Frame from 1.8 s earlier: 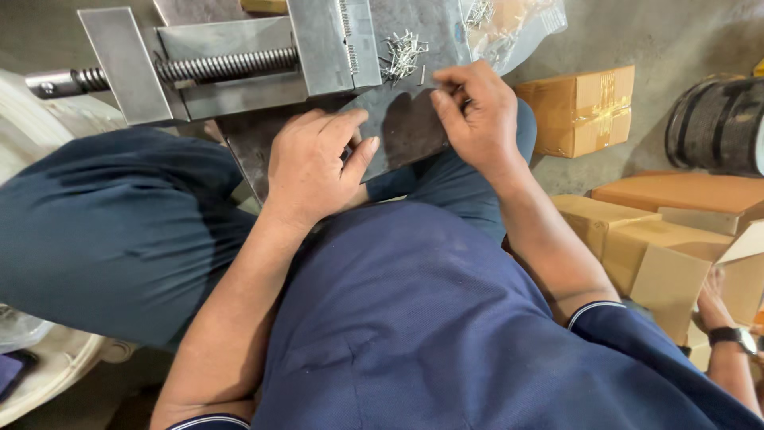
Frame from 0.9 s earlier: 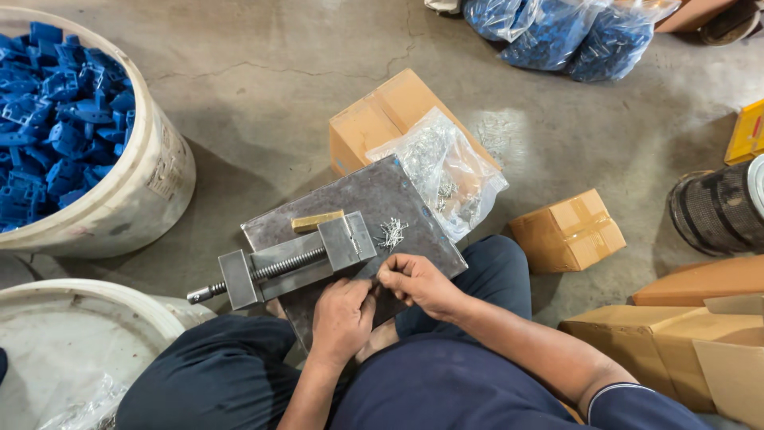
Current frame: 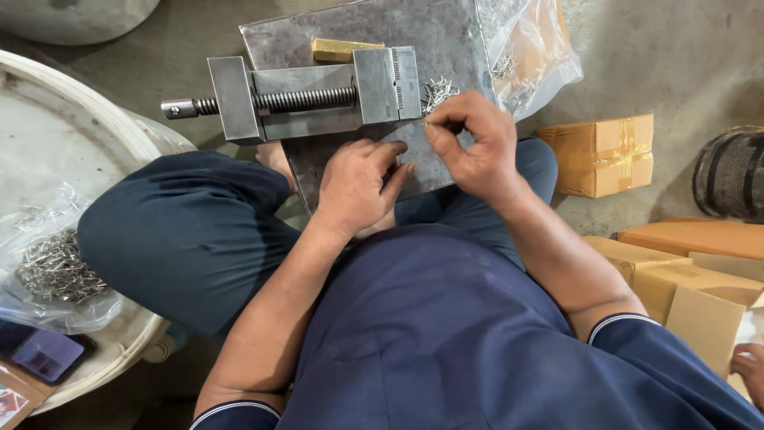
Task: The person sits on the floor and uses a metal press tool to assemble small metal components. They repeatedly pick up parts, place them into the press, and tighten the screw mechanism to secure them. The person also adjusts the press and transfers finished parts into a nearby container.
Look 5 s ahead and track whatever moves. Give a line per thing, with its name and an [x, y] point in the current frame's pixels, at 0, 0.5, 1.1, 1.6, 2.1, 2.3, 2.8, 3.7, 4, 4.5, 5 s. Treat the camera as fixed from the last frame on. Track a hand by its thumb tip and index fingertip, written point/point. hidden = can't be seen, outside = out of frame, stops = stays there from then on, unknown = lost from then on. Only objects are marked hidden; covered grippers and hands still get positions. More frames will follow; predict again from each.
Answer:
small metal pin: [424, 121] [405, 108] hidden hidden hidden hidden hidden hidden hidden hidden hidden
small metal pin: hidden hidden hidden hidden [450, 130] [433, 146] [405, 150] [410, 108] hidden hidden hidden
left hand: [410, 169]/[405, 148] [411, 169]/[405, 153] [409, 171]/[404, 155] [408, 169]/[401, 155] [413, 167]/[406, 151] [412, 163]/[406, 140] [404, 156]/[392, 161] [408, 165]/[401, 143] [407, 169]/[400, 143] stops
right hand: [429, 125]/[434, 120] [411, 109]/[416, 101] [463, 103]/[466, 95] [433, 122]/[436, 114] [468, 122]/[462, 125] [452, 136]/[445, 142] [416, 153]/[417, 145] [422, 113]/[421, 100] [463, 123]/[464, 116] [447, 130]/[452, 116] [466, 129]/[469, 118]

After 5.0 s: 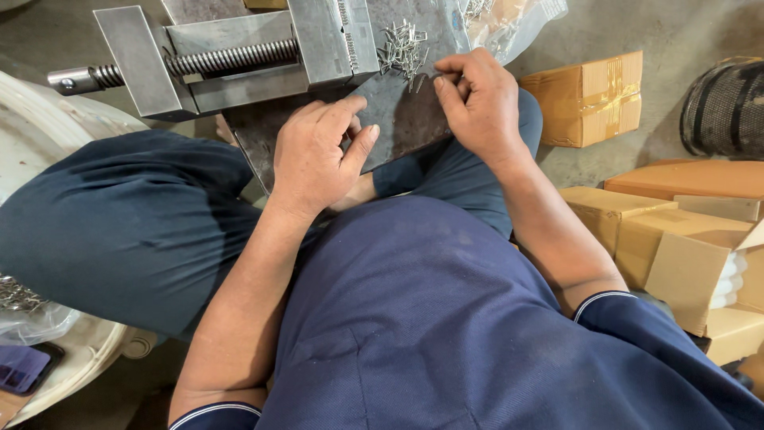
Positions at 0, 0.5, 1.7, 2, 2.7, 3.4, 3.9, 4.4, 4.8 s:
small metal pin: hidden [394, 112] [363, 60] [357, 63] hidden hidden hidden hidden hidden
small metal pin: hidden hidden hidden hidden hidden [409, 89] [389, 109] [375, 113] [362, 68]
left hand: [375, 131]/[364, 108] [387, 134]/[371, 110] [373, 126]/[365, 96] [373, 125]/[366, 98] [373, 129]/[364, 102] [375, 131]/[364, 102] [381, 132]/[367, 92] [372, 127]/[364, 128] [374, 124]/[362, 87]
right hand: [439, 80]/[440, 66] [402, 98]/[409, 96] [374, 58]/[380, 52] [365, 63]/[372, 55] [429, 85]/[431, 73] [416, 85]/[422, 76] [402, 105]/[402, 105] [383, 114]/[389, 108] [374, 69]/[379, 59]

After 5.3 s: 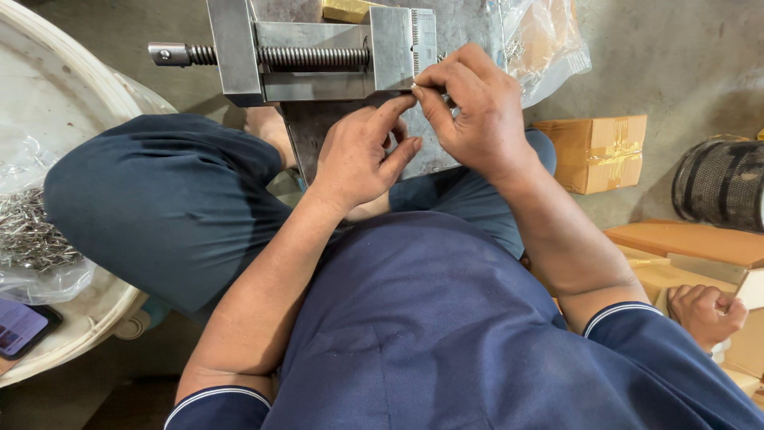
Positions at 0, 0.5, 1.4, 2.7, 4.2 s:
steel hex key: hidden hidden hidden [175, 78] [157, 3]
left hand: [419, 143]/[414, 99] [416, 144]/[409, 102] [406, 150]/[399, 123] [178, 83]/[173, 74] outside/[166, 44]
right hand: [421, 88]/[424, 79] [409, 91]/[429, 65] [406, 102]/outside [400, 105]/outside [402, 104]/outside

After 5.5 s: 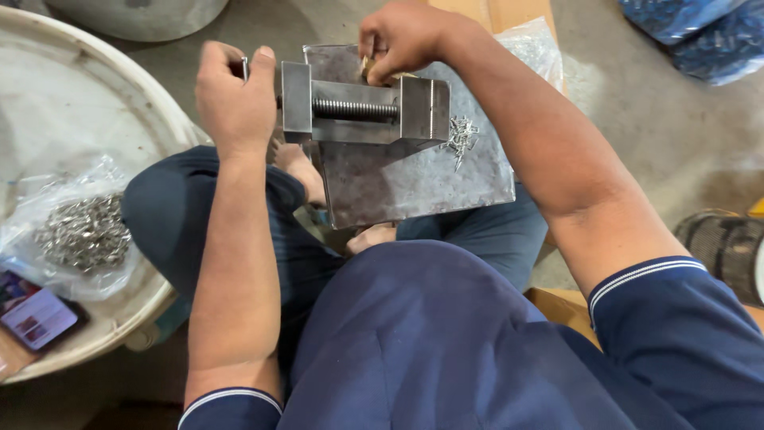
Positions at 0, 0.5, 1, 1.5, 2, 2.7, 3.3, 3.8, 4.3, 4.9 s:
steel screw vise: [361, 109] [351, 110] [344, 114] [343, 114] [341, 112] [336, 109] stops
brass bar: [372, 69] [488, 63] [452, 72] hidden hidden hidden hidden hidden hidden [483, 87]
left hand: [264, 44]/[242, 63] [421, 148]/[412, 63] [408, 148]/[403, 89] [408, 149]/[403, 91] [408, 147]/[404, 88] [407, 148]/[401, 86] [411, 154]/[398, 90] [431, 159]/[397, 94] stops
right hand: [368, 82]/[359, 59] [522, 5]/[500, 36] [473, 22]/[459, 68] [480, 42]/[458, 84] [477, 71]/[461, 109] [479, 91]/[461, 121] [463, 76]/[448, 113] [454, 56]/[442, 90] [462, 40]/[448, 80] [475, 63]/[453, 99]

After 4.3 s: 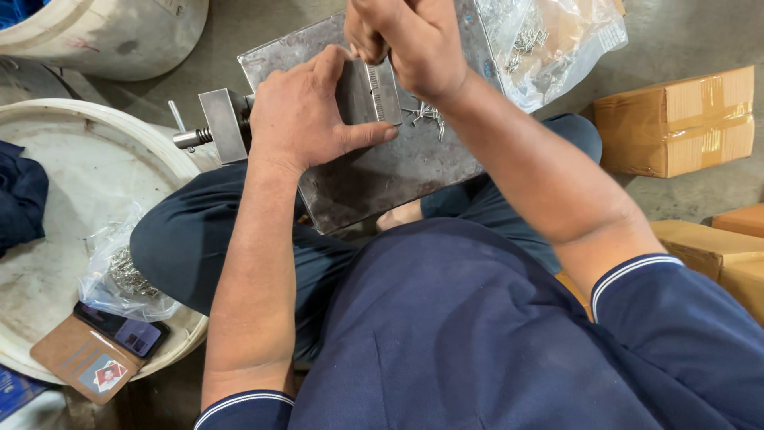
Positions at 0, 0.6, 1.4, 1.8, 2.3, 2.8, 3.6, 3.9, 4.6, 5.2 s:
steel screw vise: [296, 110] [301, 106] [310, 98] [305, 103] [296, 111] [298, 110] [295, 106] [302, 107] [300, 111] [304, 106]
brass bar: hidden [416, 44] hidden hidden hidden hidden hidden [320, 64] stops
steel hex key: [178, 118] [178, 118] [178, 118] [171, 108] [171, 113] [172, 119] [166, 144] [166, 135] hidden hidden
left hand: [394, 139]/[337, 74] [392, 142]/[340, 69] [379, 126]/[327, 47] [188, 73]/[163, 50] [212, 66]/[209, 43] outside [189, 130]/[172, 114] [194, 135]/[146, 115] [193, 128]/[159, 115] [332, 112]/[416, 115]
right hand: [360, 1]/[372, 50] [387, 22]/[390, 68] outside [275, 60]/[292, 36] [317, 147]/[297, 65] [323, 139]/[303, 70] [324, 138]/[298, 53] [363, 139]/[362, 15] [368, 140]/[364, 25] [400, 136]/[383, 42]

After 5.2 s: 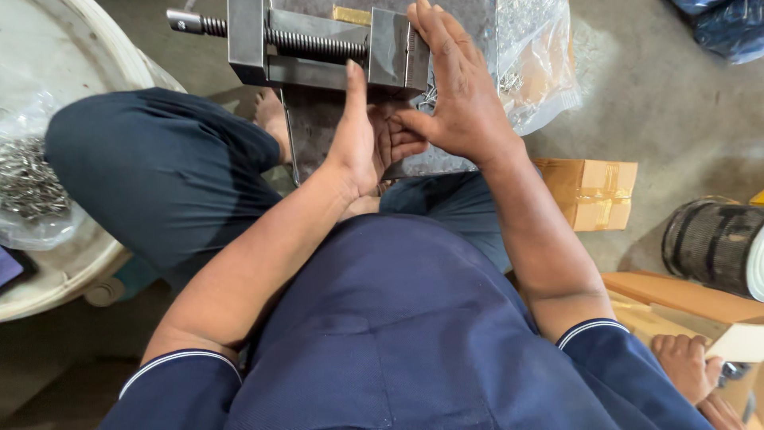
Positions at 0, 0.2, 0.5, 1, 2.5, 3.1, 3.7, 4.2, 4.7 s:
handful of metal pins: hidden [401, 105] [393, 126] [393, 118] [387, 123] [284, 128] outside hidden hidden
left hand: [346, 66]/[419, 102] [338, 65]/[418, 102] [341, 63]/[414, 101] [347, 64]/[416, 99] [351, 71]/[411, 106] [252, 95]/[288, 108] outside outside [267, 312]/[271, 304]
right hand: [400, 115]/[428, 12] [399, 135]/[422, 38] [400, 147]/[440, 40] [388, 140]/[420, 44] [459, 149]/[459, 113] [467, 118]/[463, 111] [459, 122]/[459, 113] [457, 122]/[459, 113] [461, 116]/[455, 103]

